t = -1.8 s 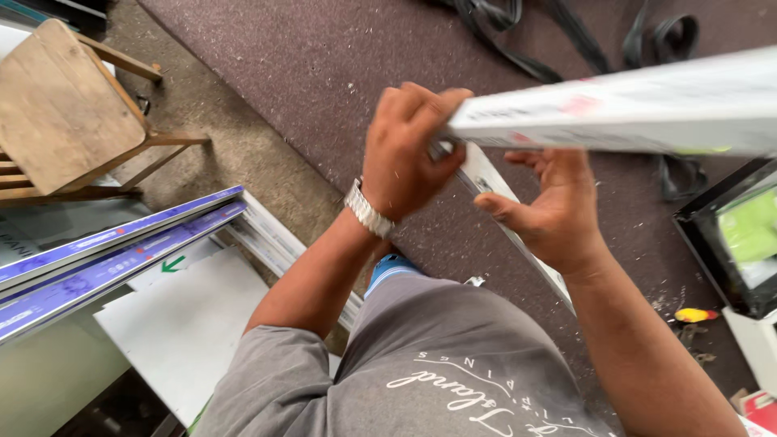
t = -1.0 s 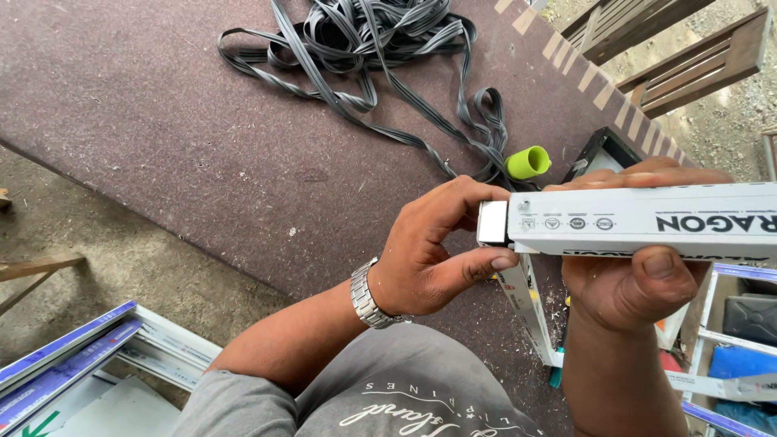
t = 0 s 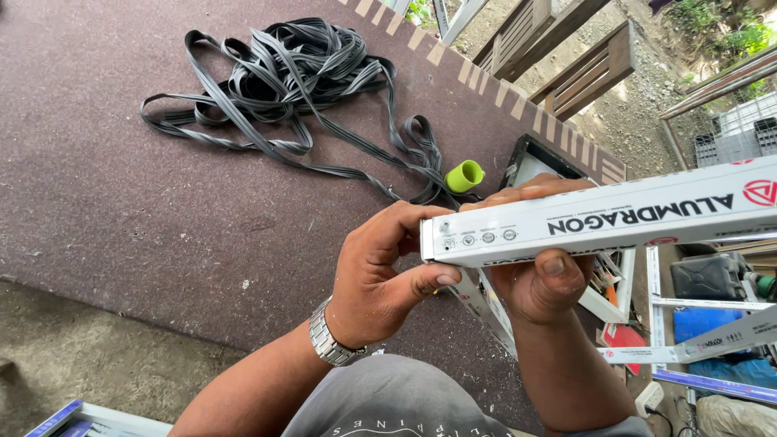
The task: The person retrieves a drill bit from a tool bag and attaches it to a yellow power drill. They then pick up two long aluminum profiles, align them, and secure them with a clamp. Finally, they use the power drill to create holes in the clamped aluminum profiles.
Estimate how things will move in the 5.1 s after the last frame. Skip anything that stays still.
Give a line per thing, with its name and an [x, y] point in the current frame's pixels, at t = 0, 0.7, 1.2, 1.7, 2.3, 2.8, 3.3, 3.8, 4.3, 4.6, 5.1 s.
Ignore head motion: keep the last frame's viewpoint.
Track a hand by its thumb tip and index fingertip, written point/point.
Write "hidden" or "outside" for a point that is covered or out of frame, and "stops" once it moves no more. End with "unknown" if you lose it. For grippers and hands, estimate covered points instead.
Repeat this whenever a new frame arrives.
white aluminum profile frame: [607, 231] [579, 197] [585, 185] [612, 234] [454, 256] [489, 321] [474, 338] [400, 300] [399, 301] [416, 319] [432, 352]
left hand: [461, 279]/[453, 217] [467, 255]/[455, 191] [465, 236]/[451, 173] [374, 240]/[378, 204] [211, 248]/[226, 230] [245, 299]/[244, 291] [485, 367]/[472, 354] [481, 360]/[477, 350] [479, 366]/[471, 358] [488, 371]/[484, 355] [493, 393]/[488, 387]
right hand: [547, 253]/[535, 196] [557, 213]/[534, 172] [536, 197]/[533, 153] [469, 288]/[473, 234] [626, 335]/[660, 300] [544, 322]/[551, 306] outside/[637, 430] [531, 407]/[552, 376] [540, 402]/[552, 369] [534, 400]/[549, 369] [537, 392]/[538, 363]

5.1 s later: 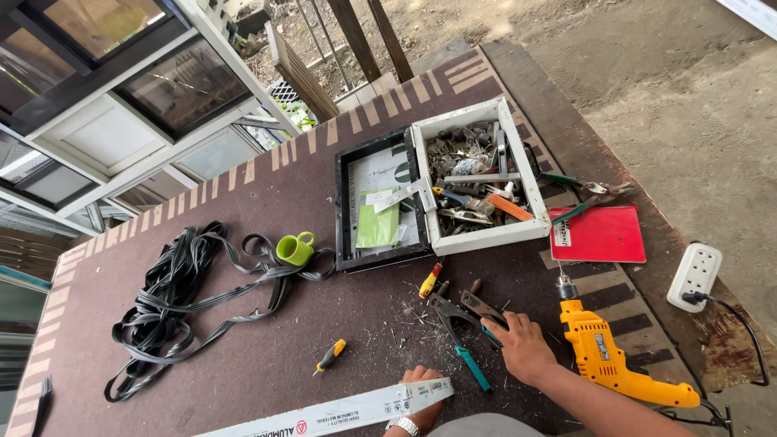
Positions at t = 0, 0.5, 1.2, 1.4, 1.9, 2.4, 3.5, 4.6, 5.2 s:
white aluminum profile frame: [297, 425] [271, 418] [267, 428] [266, 431] [245, 422] [245, 426] [246, 434] [295, 406] [291, 416]
teal-handled rivet gun: [456, 328] [461, 331] [462, 333] [455, 346] [417, 333] [417, 334] [417, 334] [483, 388] [465, 398]
rusty rivet gun with yellow grip: [488, 312] [488, 312] [488, 312] [488, 312] [502, 319] [500, 335] stops
left hand: [443, 392]/[442, 387] [441, 396]/[436, 385] [439, 399]/[440, 392] [440, 402]/[439, 398] [445, 404]/[442, 397] [446, 401]/[441, 391] [432, 415]/[432, 404] [441, 389]/[444, 383] [452, 389]/[451, 380]
right hand: [507, 348]/[485, 318] [484, 351]/[485, 314] [484, 377]/[473, 342] [486, 386]/[464, 355] [453, 340]/[431, 320] [448, 362]/[434, 333] [519, 393]/[513, 383] outside/[487, 430] outside/[489, 412]

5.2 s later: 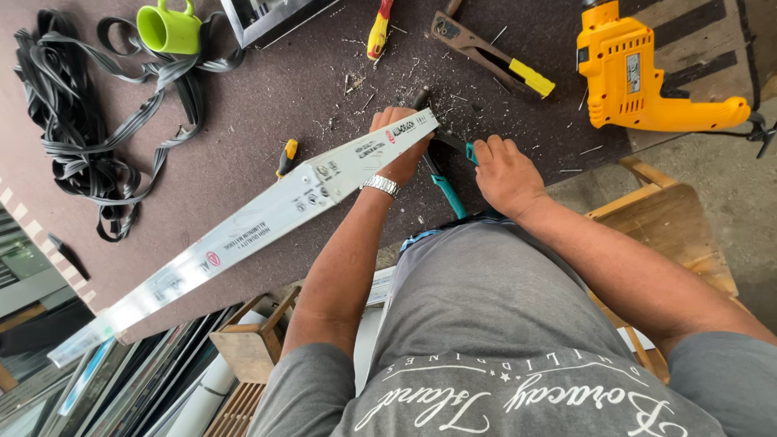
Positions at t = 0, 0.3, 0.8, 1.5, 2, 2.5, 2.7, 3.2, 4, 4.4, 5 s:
white aluminum profile frame: [249, 237] [258, 259] [296, 261] [294, 246] [281, 239] [268, 248] [256, 255] [246, 257] [255, 251] [279, 243] [287, 241]
yellow power drill: [631, 78] [631, 78] [631, 78] [631, 78] [631, 78] [631, 78] [631, 78] [641, 27] [645, 25] [641, 64] [641, 64]
teal-handled rivet gun: [444, 151] [452, 161] [457, 168] [463, 178] stops
left hand: [428, 134]/[424, 124] [435, 135]/[431, 120] [447, 143]/[437, 117] [449, 126]/[437, 101] [435, 113]/[428, 95] [424, 118]/[430, 104] [431, 115]/[431, 98] [445, 115]/[430, 96] [441, 114]/[430, 98] [455, 124]/[442, 98] [451, 135]/[441, 105]
right hand: [477, 175]/[477, 145] [473, 181]/[475, 149] [426, 164]/[426, 117] [433, 183]/[436, 135] [268, 368]/[259, 353] [527, 265]/[515, 223] [602, 114]/[638, 22] [602, 89]/outside [611, 91]/outside [487, 158]/[488, 72] [427, 133]/[439, 115]

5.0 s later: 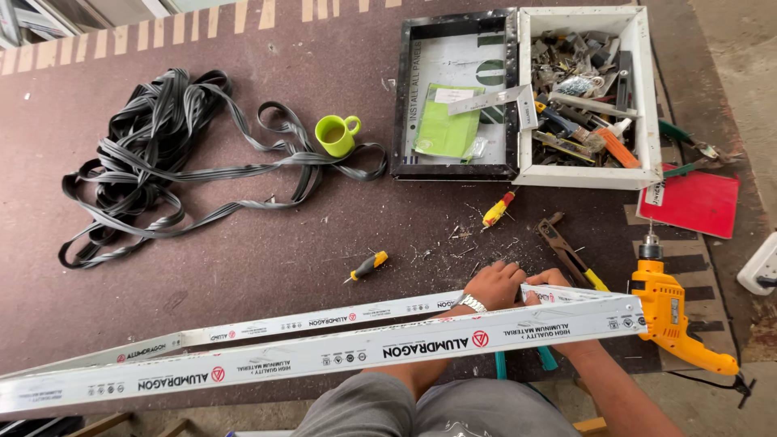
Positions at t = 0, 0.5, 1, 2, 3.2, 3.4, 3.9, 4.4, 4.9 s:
white aluminum profile frame: [334, 340] [325, 344] [305, 346] [413, 337] [415, 323] stops
yellow power drill: [665, 313] [665, 313] [665, 299] [639, 346] [620, 359] [624, 356] [619, 358] [622, 349] [617, 348]
left hand: [524, 305]/[520, 282] [516, 303]/[513, 280] [512, 301]/[512, 281] [508, 305]/[509, 291] stops
right hand: [526, 293]/[533, 285] [522, 301]/[526, 284] [624, 330]/[675, 279] [685, 370]/[621, 341] [648, 358]/[608, 361] [649, 357]/[609, 356] [638, 360]/[608, 353] [641, 355]/[598, 346] [637, 355]/[596, 344]

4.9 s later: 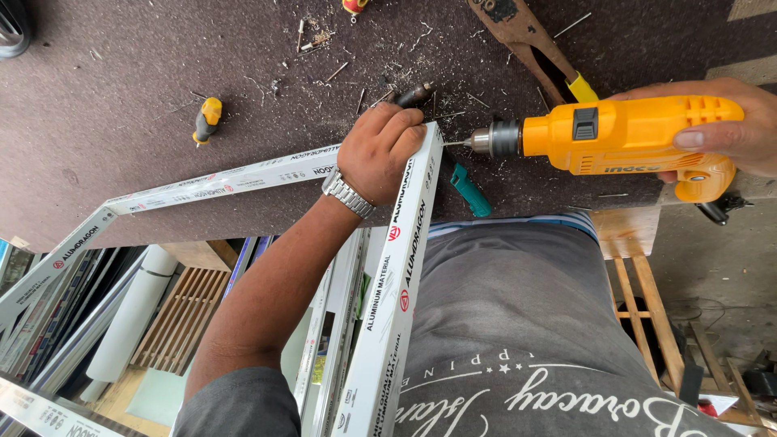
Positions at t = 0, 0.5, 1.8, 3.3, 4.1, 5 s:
white aluminum profile frame: [231, 297] [230, 296] [221, 303] [241, 289] [236, 287] [279, 232]
yellow power drill: [631, 140] [629, 142] [712, 183] [760, 224] stops
left hand: [420, 149]/[424, 129] [419, 147]/[423, 128] [405, 136]/[406, 125] [420, 135]/[422, 118] [431, 140]/[419, 126] [424, 114]/[423, 97]
right hand: [666, 147]/[617, 111] [655, 152]/[610, 114] [705, 246]/[747, 148] [412, 76]/[404, 52] [448, 134]/[455, 128] [459, 116]/[460, 113]

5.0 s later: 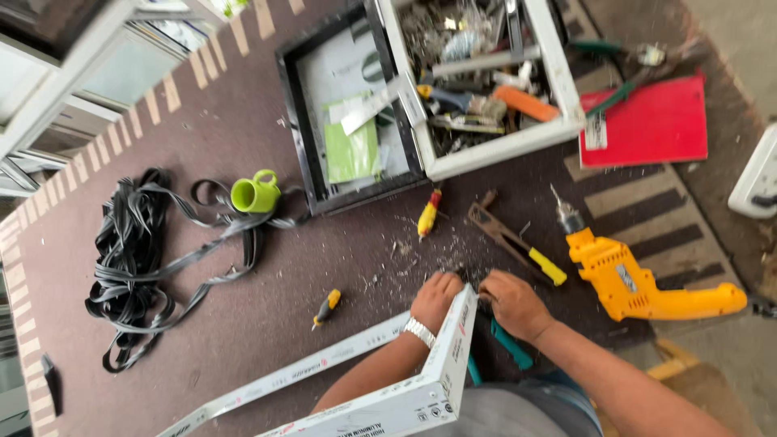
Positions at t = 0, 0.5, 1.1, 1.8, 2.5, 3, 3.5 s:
white aluminum profile frame: [352, 382] [343, 373] [362, 356] [375, 347] [380, 337] [384, 332] [398, 323]
rusty rivet gun with yellow grip: [515, 243] [515, 243] [515, 243] [515, 243] [515, 243] [515, 243] [478, 223]
left hand: [463, 301]/[461, 291] [466, 302]/[464, 288] [469, 298]/[467, 282] [458, 281]/[458, 273] [453, 289]/[453, 275] [444, 284]/[446, 271] [445, 274]/[448, 265]
right hand: [484, 295]/[485, 293] [501, 289]/[496, 293] [504, 287]/[497, 291] [489, 276]/[487, 277] [486, 271]/[488, 272] [487, 262]/[489, 257] [505, 243]/[507, 205]

